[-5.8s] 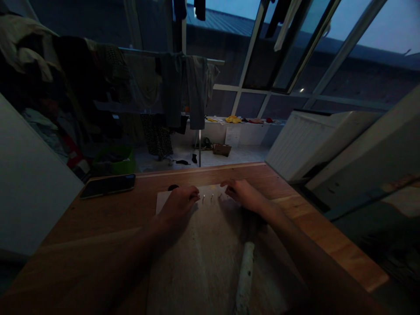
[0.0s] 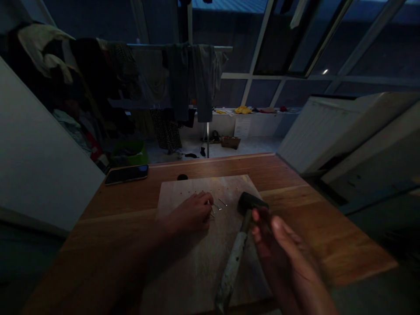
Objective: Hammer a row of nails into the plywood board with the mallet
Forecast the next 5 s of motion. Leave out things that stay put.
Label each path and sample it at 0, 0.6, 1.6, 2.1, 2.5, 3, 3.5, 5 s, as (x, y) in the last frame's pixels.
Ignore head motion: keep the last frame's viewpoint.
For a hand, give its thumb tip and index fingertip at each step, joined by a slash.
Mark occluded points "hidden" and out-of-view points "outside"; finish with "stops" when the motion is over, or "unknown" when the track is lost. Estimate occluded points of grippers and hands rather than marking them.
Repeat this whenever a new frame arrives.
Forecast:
rubber mallet with white handle: (242, 234) (242, 234) (266, 229) (266, 221) (267, 209) (257, 194) (257, 200) (259, 203)
small steel nail: hidden hidden (236, 187) (238, 187) (238, 184) (236, 179) (236, 176) (234, 179)
left hand: (203, 218)/(206, 219) (209, 202)/(212, 200) (237, 187)/(241, 187) (238, 189)/(242, 188) (238, 189)/(240, 184) (235, 182)/(236, 180) (234, 181)/(237, 175) (224, 182)/(229, 178)
right hand: (264, 219)/(258, 214) (241, 223)/(240, 227) (258, 213)/(266, 213) (255, 204)/(255, 207) (256, 184)/(256, 194) (246, 170)/(247, 175) (245, 176)/(244, 181) (248, 177)/(246, 179)

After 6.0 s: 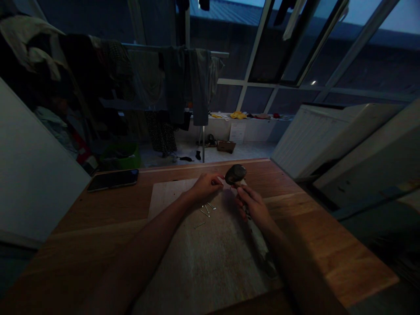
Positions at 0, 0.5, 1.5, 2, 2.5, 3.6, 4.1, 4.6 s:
rubber mallet with white handle: (248, 213) (246, 217) (249, 214) (247, 205) (237, 211) (239, 210) (238, 212) (236, 212)
small steel nail: hidden hidden (213, 179) (214, 184) (213, 186) hidden (212, 189) (212, 189)
left hand: (221, 188)/(226, 183) (222, 188)/(225, 182) (213, 184)/(214, 185) (213, 187)/(215, 187) (211, 188)/(214, 188) (208, 211)/(209, 207) (203, 182)/(203, 180) (204, 188)/(205, 189)
right hand: (236, 188)/(233, 190) (231, 191)/(228, 194) (236, 187)/(235, 191) (233, 178)/(233, 182) (225, 186)/(224, 188) stops

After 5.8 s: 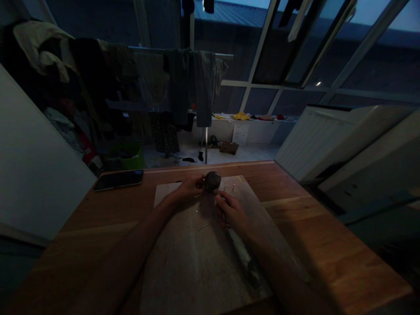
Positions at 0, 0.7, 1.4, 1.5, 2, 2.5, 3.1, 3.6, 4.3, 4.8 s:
rubber mallet with white handle: (228, 223) (230, 221) (232, 216) (231, 213) (225, 216) (223, 217) (219, 223) (231, 212) (229, 214) (223, 217)
left hand: (208, 193)/(209, 185) (196, 213)/(204, 210) (198, 200)/(200, 198) (198, 190)/(201, 187) (199, 190)/(201, 189) (200, 192)/(203, 186) (201, 193)/(203, 182) (212, 215)/(218, 216) (192, 188)/(195, 187) (192, 192)/(194, 191)
right hand: (214, 195)/(211, 199) (218, 193)/(215, 193) (220, 184)/(216, 187) (218, 182)/(215, 186) (216, 186)/(215, 188) (213, 188)/(210, 191) (205, 194)/(202, 196) (224, 184)/(225, 188) (222, 184)/(221, 188) (214, 188)/(210, 189)

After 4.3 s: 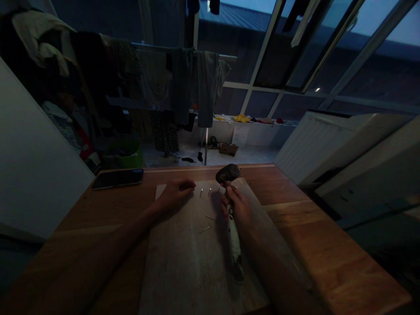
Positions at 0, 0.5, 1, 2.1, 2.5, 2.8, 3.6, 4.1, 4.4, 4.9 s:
rubber mallet with white handle: (232, 216) (225, 222) (217, 229) (225, 218) (210, 219) (201, 224) (210, 222) (213, 221) (211, 223) (209, 225)
small steel nail: hidden hidden hidden (196, 190) (189, 191) (189, 191) (187, 194) stops
small steel nail: (205, 229) (205, 229) (205, 229) (205, 229) (205, 229) (205, 229) (205, 229) (201, 217) (199, 210) (181, 193)
left hand: (194, 188)/(196, 187) (194, 192)/(195, 191) (193, 192)/(198, 184) (192, 196)/(198, 196) (187, 194)/(190, 193) (188, 194)/(190, 190) (194, 202)/(195, 197) (205, 228)/(204, 232) (190, 218)/(192, 221) (179, 193)/(181, 192)
right hand: (226, 186)/(223, 189) (217, 189)/(212, 190) (203, 197)/(200, 199) (221, 188)/(217, 189) (212, 186)/(209, 187) (200, 192)/(198, 194) (211, 190)/(207, 190) (215, 188)/(211, 189) (213, 189)/(210, 190) (209, 191)/(204, 190)

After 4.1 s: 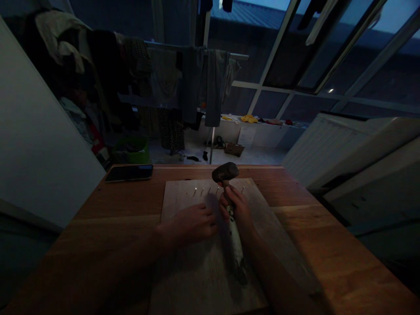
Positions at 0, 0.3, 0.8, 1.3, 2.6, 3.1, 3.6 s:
rubber mallet with white handle: (232, 216) (230, 218) (226, 220) (221, 224) (238, 229) (224, 244) (230, 242)
small steel nail: (209, 215) (206, 208) (189, 190) (189, 189) hidden (184, 194) (184, 194)
left hand: (212, 226)/(211, 229) (197, 215)/(199, 217) (188, 190)/(189, 189) (188, 192)/(189, 189) (195, 185)/(196, 186) unknown
right hand: (225, 187)/(220, 188) (223, 187)/(219, 188) (219, 189)/(212, 189) (208, 193)/(203, 194) (246, 204)/(240, 215) (256, 240)/(250, 235) (275, 260)/(266, 240)

